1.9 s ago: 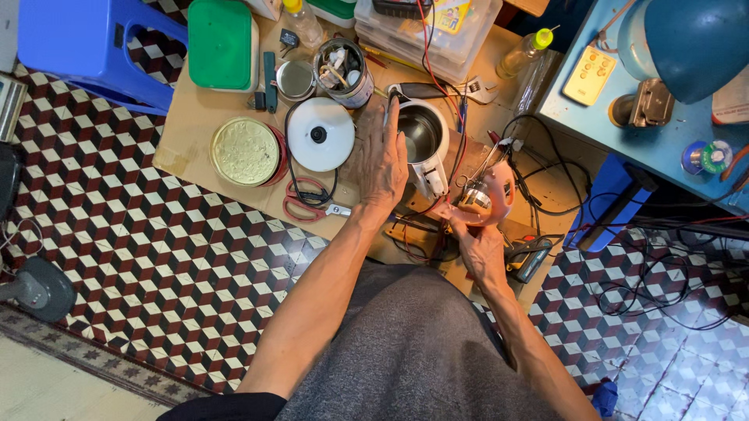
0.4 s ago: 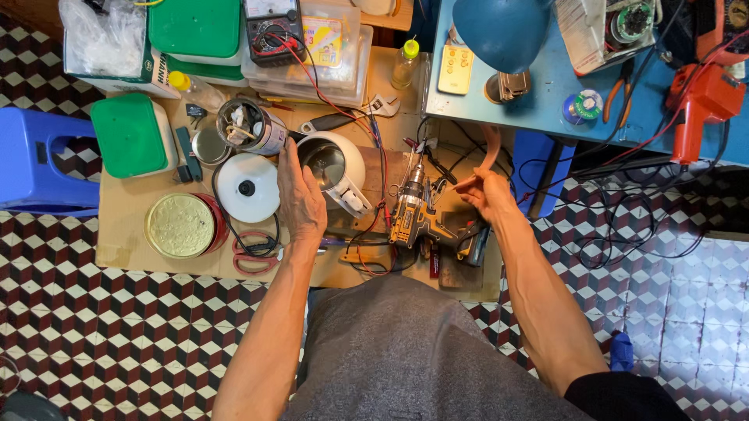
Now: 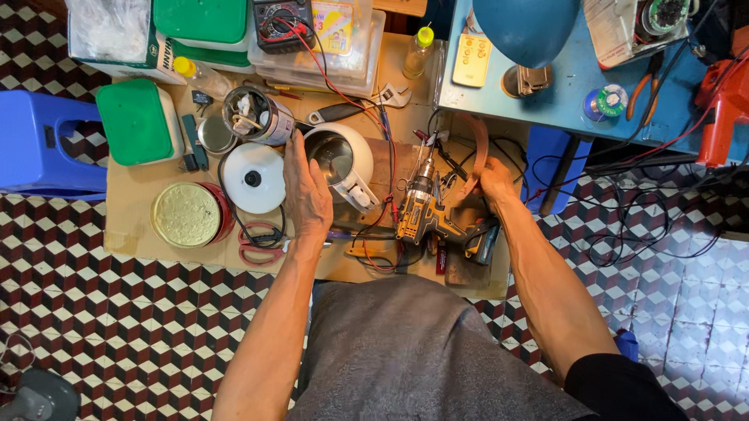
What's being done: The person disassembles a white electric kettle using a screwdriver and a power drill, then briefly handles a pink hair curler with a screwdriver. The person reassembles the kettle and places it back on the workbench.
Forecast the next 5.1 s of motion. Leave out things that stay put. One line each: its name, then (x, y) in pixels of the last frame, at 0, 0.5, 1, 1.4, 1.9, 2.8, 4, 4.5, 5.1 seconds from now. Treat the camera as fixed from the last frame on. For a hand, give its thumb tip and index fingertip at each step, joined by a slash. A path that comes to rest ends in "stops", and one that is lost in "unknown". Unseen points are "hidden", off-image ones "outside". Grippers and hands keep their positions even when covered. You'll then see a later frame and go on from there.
pink curved kettle handle cover: (480, 152) (477, 146) (478, 145) (474, 148) (466, 144) stops
left hand: (314, 163)/(296, 133) (316, 155)/(299, 126) (316, 155)/(301, 127) (315, 156)/(300, 129) (316, 157)/(301, 130) (317, 157)/(301, 128) (329, 156)/(313, 125) (457, 194)/(457, 174) (541, 249)/(540, 240)
right hand: (477, 169)/(477, 161) (474, 158)/(487, 145) (458, 164)/(460, 167) (457, 168)/(459, 169) (455, 175)/(458, 175) (460, 163)/(457, 156) (485, 164)/(476, 164) (501, 209)/(499, 204) (562, 244)/(555, 233)

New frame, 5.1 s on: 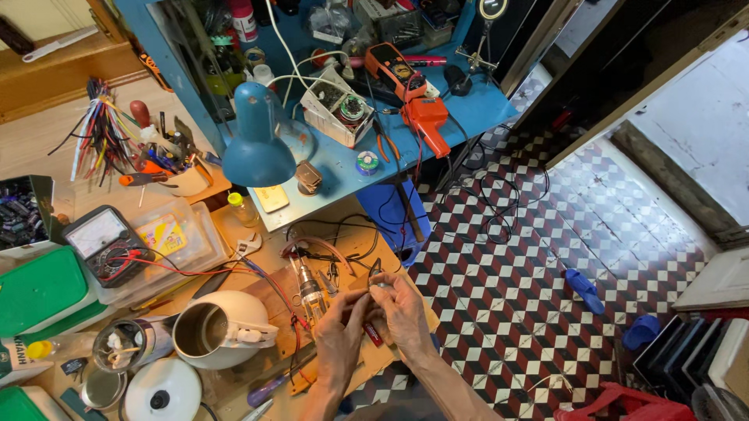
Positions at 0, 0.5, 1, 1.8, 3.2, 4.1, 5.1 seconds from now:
pink hair curler: (415, 61) (415, 61) (415, 61) (389, 45) (369, 245) (332, 310) (329, 309)
left hand: (367, 303)/(366, 295) (388, 263)/(389, 259) (412, 243)/(415, 243) (414, 212)/(418, 213) (379, 272)/(373, 269) (331, 319)/(321, 318) (327, 325)/(320, 318)
right hand: (375, 288)/(373, 282) (426, 246)/(415, 244) (467, 74)/(464, 74) (403, 51)/(396, 35) (405, 237)/(385, 222) (360, 307)/(341, 291) (361, 307)/(342, 291)

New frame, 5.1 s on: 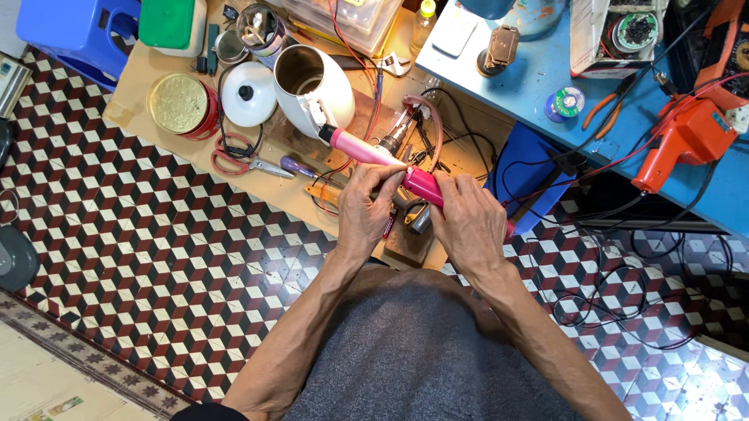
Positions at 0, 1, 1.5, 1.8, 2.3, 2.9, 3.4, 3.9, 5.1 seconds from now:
pink hair curler: (412, 177) (407, 187) (405, 180) (403, 183) (397, 187) (396, 201) (334, 217) (243, 183) (269, 71)
left hand: (400, 178)/(402, 168) (400, 192)/(401, 174) (396, 194)/(401, 170) (394, 194)/(398, 171) (380, 187)/(388, 187) (387, 198)/(394, 196) (325, 210)/(331, 198) (234, 169)/(246, 156) (267, 55)/(290, 64)
right hand: (433, 205)/(440, 173) (428, 211)/(435, 182) (425, 209)/(433, 180) (423, 210)/(432, 182) (417, 216)/(426, 189) (412, 228)/(420, 200) (353, 248)/(359, 217) (386, 147)/(385, 151) (378, 92)/(395, 87)

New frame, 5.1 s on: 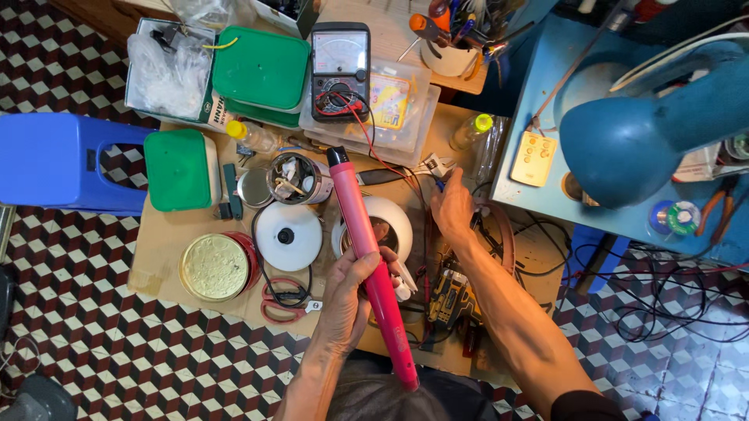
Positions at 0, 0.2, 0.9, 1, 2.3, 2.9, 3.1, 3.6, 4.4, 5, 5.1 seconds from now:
pink hair curler: (372, 267) (401, 259) (477, 285) (482, 287) (478, 281) stops
blue-handled screwdriver: (440, 184) (464, 210) (634, 296) (628, 283) (566, 272) (569, 272) (569, 275) (576, 277) (578, 268) stops
left hand: (371, 256)/(386, 245) (401, 251)/(411, 232) (481, 272)/(479, 239) (484, 273)/(484, 241) (474, 267)/(488, 256) (473, 267)/(483, 256) (475, 268)/(485, 257) (479, 275)/(484, 244) (484, 277)/(485, 241) (494, 276)/(484, 242) (494, 276)/(484, 242)
right hand: (432, 189)/(448, 180) (454, 207)/(466, 201) (588, 304)/(579, 290) (592, 290)/(575, 285) (514, 277)/(521, 267) (515, 275)/(524, 265) (515, 276)/(524, 266) (520, 273)/(530, 264) (515, 266)/(510, 264) stops

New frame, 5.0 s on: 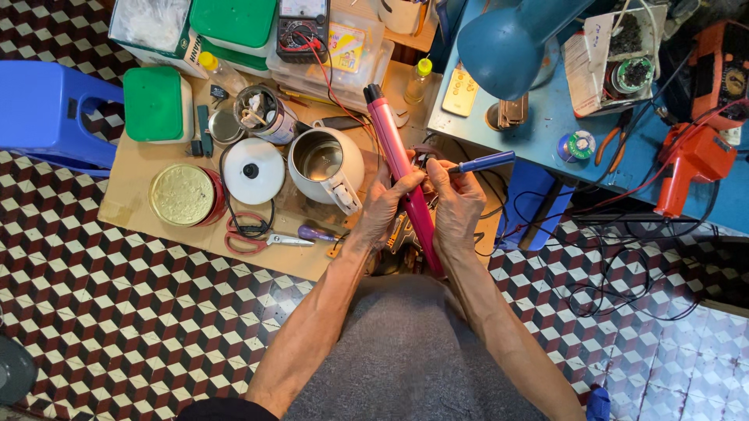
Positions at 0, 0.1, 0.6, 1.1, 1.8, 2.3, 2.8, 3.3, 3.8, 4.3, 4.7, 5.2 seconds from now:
pink hair curler: (407, 181) (407, 182) (398, 184) (387, 174) (387, 172) (393, 176) (389, 174) (386, 171) (390, 175) (393, 179) (388, 178) (380, 175)
blue-handled screwdriver: (482, 163) (482, 164) (470, 168) (458, 173) (458, 181) (466, 181) (461, 181) (460, 181) (464, 178) (465, 178) (465, 183) (459, 183)
left hand: (417, 174)/(413, 153) (417, 175)/(414, 154) (407, 175)/(407, 156) (372, 148)/(397, 165) (377, 147)/(398, 153) (386, 150)/(406, 155) (377, 147)/(397, 145) (378, 145)/(396, 139) (381, 149)/(401, 149) (385, 154)/(406, 152) (381, 151)/(401, 146) (372, 151)/(388, 150)
right hand: (434, 165)/(432, 164) (433, 167)/(432, 164) (472, 170)/(476, 155) (454, 166)/(454, 159) (451, 172)/(448, 168) (456, 163)/(459, 172) (450, 171)/(449, 173) (447, 177)/(452, 172) (446, 167)/(452, 169) (448, 163)/(454, 172) (444, 175)/(450, 178) (446, 174)/(443, 182)

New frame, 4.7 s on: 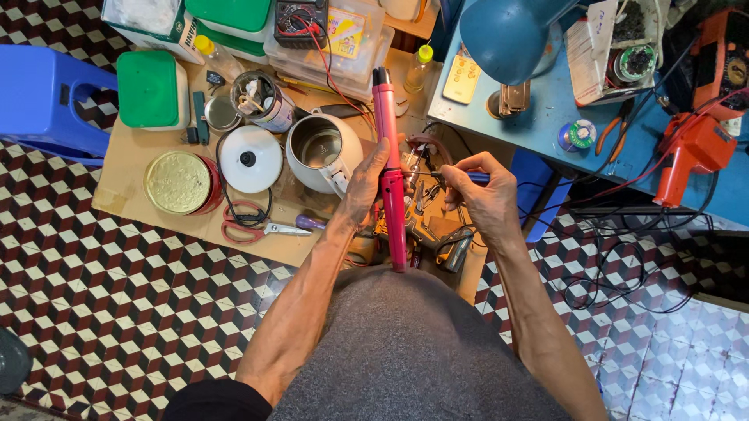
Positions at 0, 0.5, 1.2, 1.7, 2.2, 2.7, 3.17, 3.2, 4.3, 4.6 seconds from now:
pink hair curler: (390, 171) (381, 168) (360, 173) (356, 140) (363, 120) (669, 225) outside outside hidden hidden
blue-handled screwdriver: (468, 177) (462, 177) (440, 27) outside hidden hidden hidden hidden hidden hidden
left hand: (384, 144)/(402, 139) (374, 144)/(389, 142) (368, 151)/(368, 149) (363, 118)/(367, 124) (363, 98)/(370, 99) (665, 224)/(675, 159) (611, 262)/(588, 233) (606, 264)/(583, 235) (340, 268)/(354, 267) (297, 267)/(315, 266)
right hand: (447, 168)/(454, 171) (449, 167)/(446, 175) (431, 23)/(440, 20) outside (385, 109)/(393, 100) (613, 251)/(598, 262) outside outside (437, 284)/(440, 270) (397, 295)/(403, 282)

